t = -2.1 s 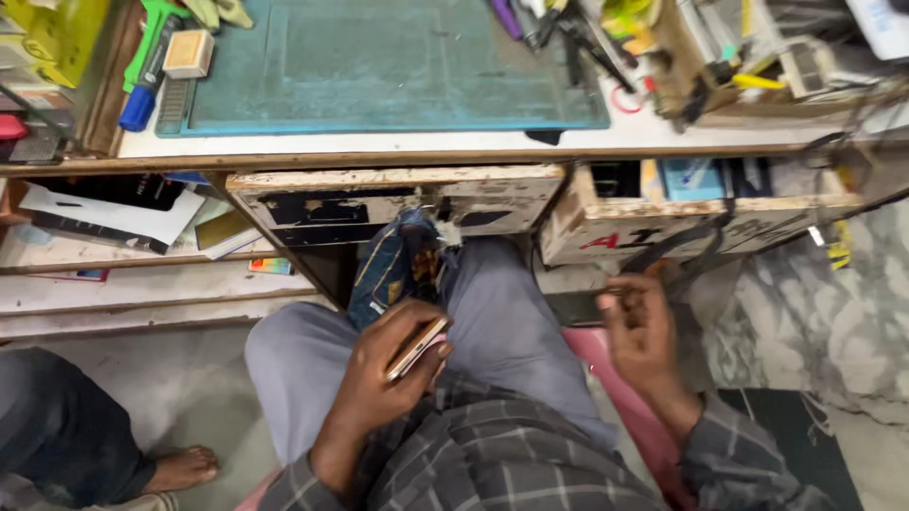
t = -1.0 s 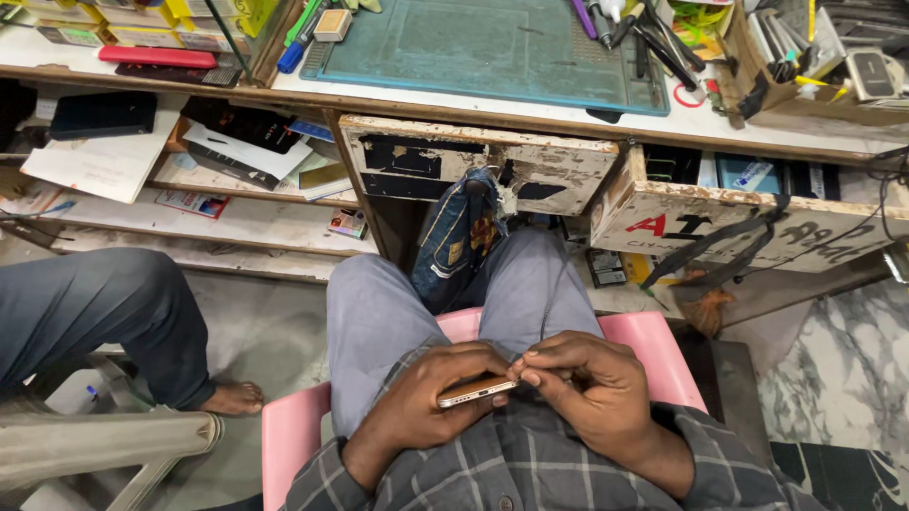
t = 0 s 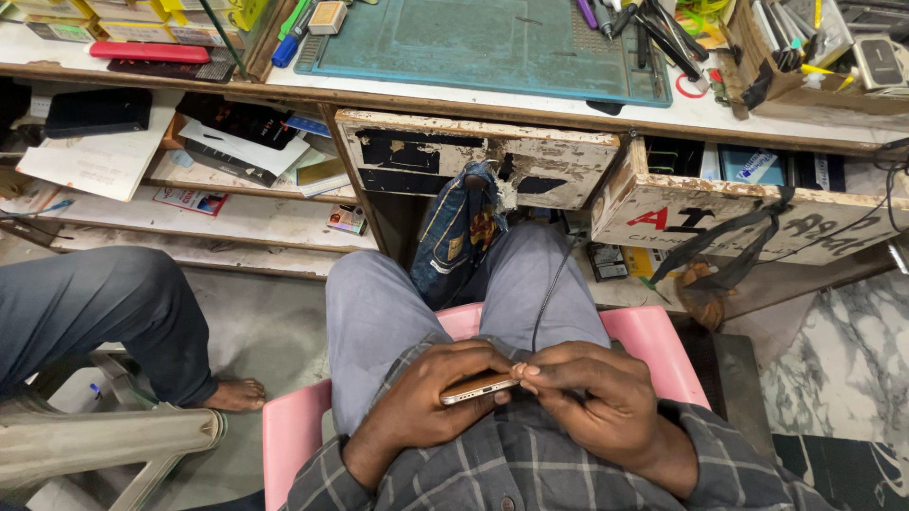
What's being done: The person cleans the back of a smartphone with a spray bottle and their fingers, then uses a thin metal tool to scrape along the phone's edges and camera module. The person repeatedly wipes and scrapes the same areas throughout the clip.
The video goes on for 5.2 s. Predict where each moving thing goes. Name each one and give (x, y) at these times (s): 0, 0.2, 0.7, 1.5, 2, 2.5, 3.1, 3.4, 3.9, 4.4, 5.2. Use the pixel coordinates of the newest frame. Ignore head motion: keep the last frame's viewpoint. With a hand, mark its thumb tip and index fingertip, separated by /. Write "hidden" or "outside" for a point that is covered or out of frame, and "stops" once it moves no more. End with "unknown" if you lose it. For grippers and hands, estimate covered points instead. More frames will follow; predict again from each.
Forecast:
gold smartphone: (479, 389) (481, 392) (491, 391) (494, 395) (481, 371) (452, 346) (482, 330) (475, 335) (479, 344) (479, 346) (472, 352)
SIM ejector pin on a black cord: (521, 373) (524, 376) (548, 378) (540, 391) (529, 373) (669, 287) hidden hidden hidden hidden hidden
left hand: (510, 402)/(512, 375) (510, 405)/(514, 379) (509, 408)/(500, 395) (514, 411)/(504, 399) (506, 395)/(499, 381) (488, 349)/(490, 359) (517, 367)/(491, 286) (501, 366)/(485, 286) (502, 372)/(486, 292) (501, 376)/(486, 291) (499, 379)/(498, 300)
right hand: (534, 383)/(532, 370) (533, 387)/(533, 368) (555, 392)/(546, 366) (546, 394)/(550, 384) (546, 373)/(553, 367) (664, 283)/(658, 250) (525, 335)/(521, 329) (532, 333)/(517, 330) (534, 346)/(530, 338) (539, 343)/(531, 341) (539, 354)/(534, 351)

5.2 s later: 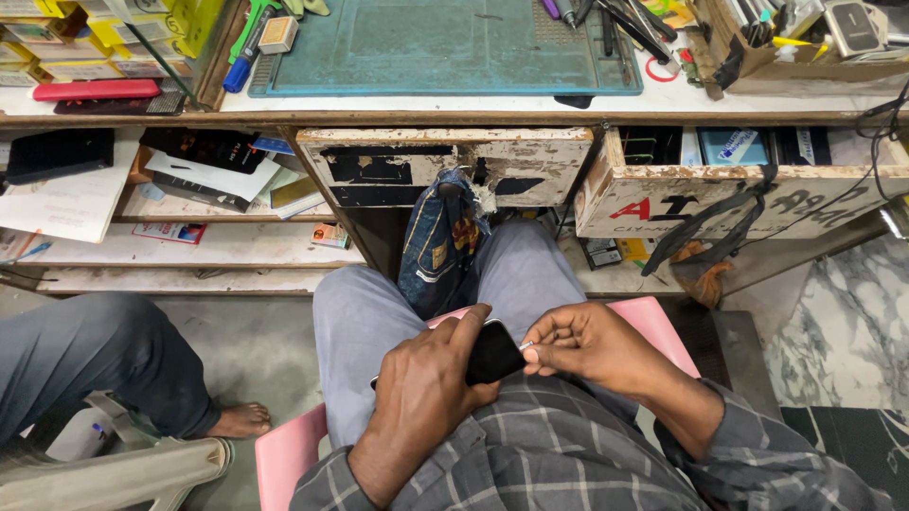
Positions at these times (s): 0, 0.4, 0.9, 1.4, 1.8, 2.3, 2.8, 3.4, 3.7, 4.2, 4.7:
gold smartphone: (462, 362) (453, 362) (433, 381) (463, 357) (456, 346) (427, 290) (438, 300) (442, 278) (436, 257) (455, 285) (443, 276)
small SIM card tray: (527, 346) (531, 356) (518, 415) (515, 366) (511, 335) (492, 120) outside outside outside stops
left hand: (492, 386)/(483, 306) (493, 379)/(485, 317) (488, 367)/(453, 382) (480, 382)/(464, 333) (473, 373)/(458, 305) (455, 325)/(421, 261) (455, 325)/(434, 270) (458, 302)/(437, 245) (454, 295)/(412, 170) (466, 332)/(446, 219) (385, 284)/(391, 261)
right hand: (533, 354)/(528, 352) (538, 368)/(536, 355) (530, 424)/(538, 409) (525, 380)/(528, 364) (524, 338)/(520, 335) (508, 118)/(509, 107) outside outside (465, 16)/(474, 31) (484, 281)/(479, 271) (489, 291)/(488, 269)

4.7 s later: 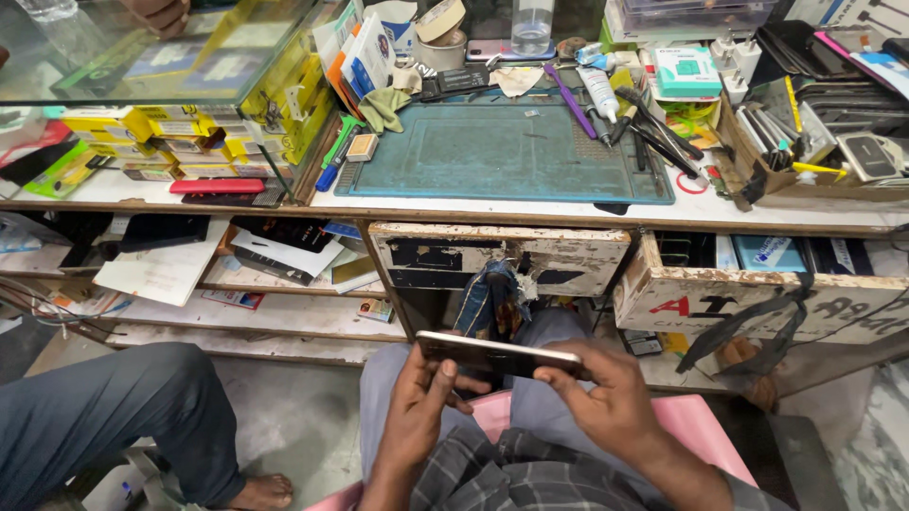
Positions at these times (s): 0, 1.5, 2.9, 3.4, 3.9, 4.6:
gold smartphone: (500, 358) (465, 400) (492, 432) stops
left hand: (448, 361)/(452, 339) (391, 377)/(450, 317) (433, 377)/(505, 340) (449, 407)/(507, 350) (449, 414)/(505, 355) (444, 396)/(502, 349)
right hand: (542, 376)/(542, 355) (500, 466)/(486, 423) (528, 366)/(525, 355) (529, 376)/(522, 360) (529, 378)/(520, 363) (624, 237)/(630, 207)

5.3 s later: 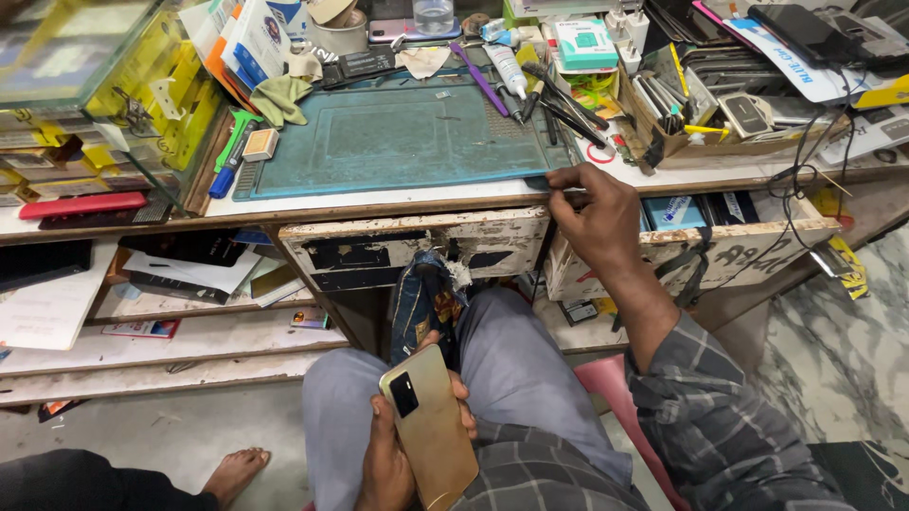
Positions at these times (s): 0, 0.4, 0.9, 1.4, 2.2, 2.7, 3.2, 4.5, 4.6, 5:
gold smartphone: (430, 427) (428, 429) (412, 426) (409, 431) (412, 432) (416, 432) (425, 437) (436, 436) stops
thin black pry card: (540, 183) (532, 187) (558, 199) (461, 326) (453, 320) (454, 330) (444, 343) (445, 362) (445, 363) (452, 363)
left hand: (368, 393)/(430, 338) (364, 392)/(423, 339) (346, 387)/(409, 330) (337, 388)/(408, 335) (347, 380)/(419, 334) (357, 380)/(424, 336) (367, 384)/(436, 356) (388, 380)/(463, 385) (391, 380)/(462, 376) (390, 381)/(445, 343)
right hand: (554, 189)/(556, 177) (540, 199)/(547, 186) (565, 220)/(590, 186) (460, 315)/(455, 320) (443, 341)/(439, 328) (440, 345)/(436, 330) (443, 351)/(436, 335) (434, 367)/(426, 348) stops

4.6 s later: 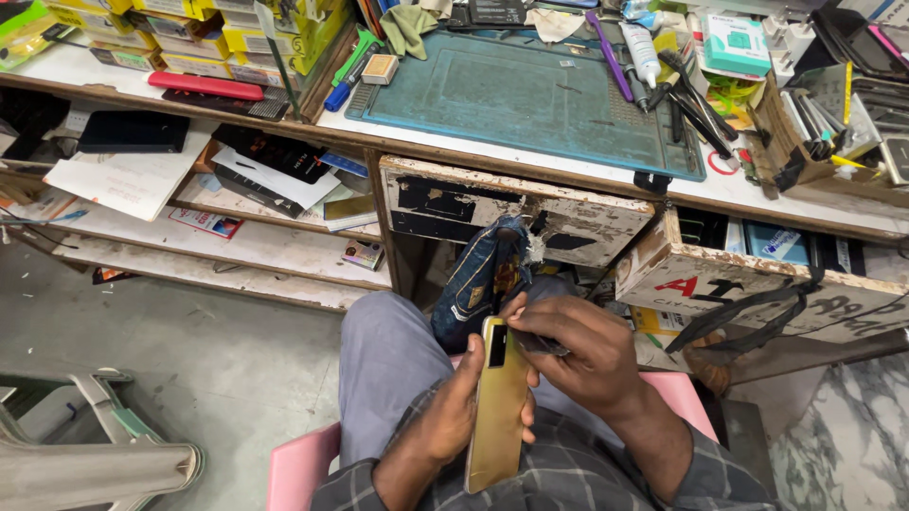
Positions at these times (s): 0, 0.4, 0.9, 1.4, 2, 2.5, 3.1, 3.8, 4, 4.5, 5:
gold smartphone: (497, 403) (498, 404) (504, 405) (506, 404) (508, 407) (511, 408) (516, 413) (518, 408) (519, 410) (522, 417) (519, 404)
thin black pry card: (535, 335) (544, 336) (551, 329) (547, 336) (550, 330) (552, 325) (556, 318) (570, 310) (561, 315) (558, 319) (550, 293)
left hand: (468, 337)/(532, 354) (470, 338)/(522, 317) (482, 339)/(537, 340) (485, 336)/(543, 370) (492, 337)/(547, 376) (497, 335)/(549, 382) (505, 340)/(554, 387) (509, 341)/(551, 390) (512, 340)/(554, 392) (519, 343)/(556, 401) (512, 334)/(557, 383)
right hand: (519, 339)/(519, 316) (522, 338)/(522, 317) (529, 329)/(530, 314) (530, 338)/(526, 314) (538, 332)/(529, 313) (547, 326)/(530, 312) (542, 328)/(535, 320) (551, 325)/(542, 317) (548, 327)/(540, 320) (552, 333)/(542, 327) (554, 314)/(546, 313)

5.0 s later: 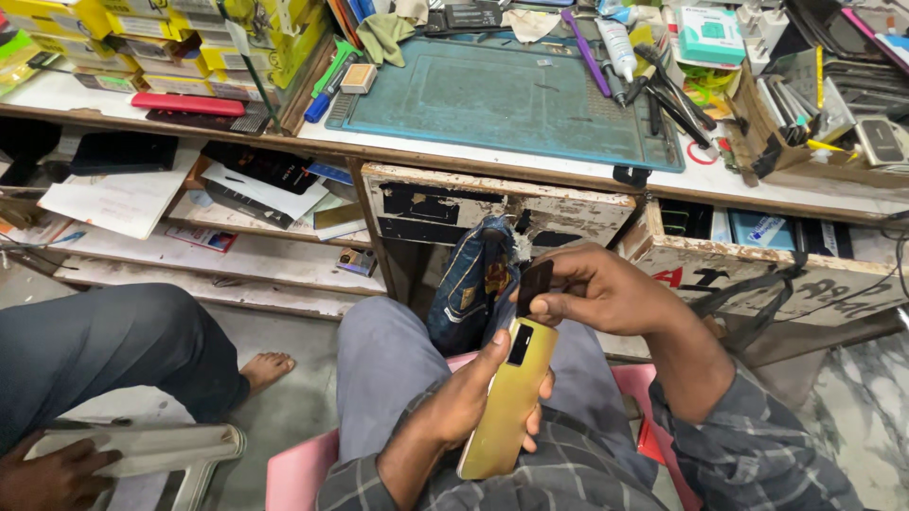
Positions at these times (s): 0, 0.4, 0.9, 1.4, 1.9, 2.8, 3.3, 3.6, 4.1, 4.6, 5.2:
gold smartphone: (508, 399) (496, 393) (489, 372) (479, 377) (485, 401) (412, 352) (411, 347) (406, 349) (409, 357) (455, 403) (463, 406)
thin black pry card: (534, 287) (493, 277) (474, 266) (457, 277) (461, 294) (344, 243) (323, 248) (308, 254) (334, 245) (429, 284) (444, 287)
clear spray bottle with white nozzle: hidden hidden outside outside outside (638, 360) outside outside (569, 468) (578, 461) (554, 448)
left hand: (498, 329)/(546, 376) (473, 324)/(527, 318) (456, 324)/(496, 298) (441, 337)/(496, 308) (445, 366)/(505, 329) (356, 310)/(407, 259) (347, 315)/(388, 255) (337, 320)/(385, 260) (350, 318)/(398, 265) (423, 351)/(467, 320) (432, 359)/(485, 350)
right hand: (539, 308)/(532, 307) (550, 278)/(539, 261) (652, 7)/outside outside outside (641, 394)/(649, 242) outside/(438, 457) outside/(435, 443) (557, 488)/(511, 373) (589, 439)/(553, 278) (517, 416)/(516, 301)

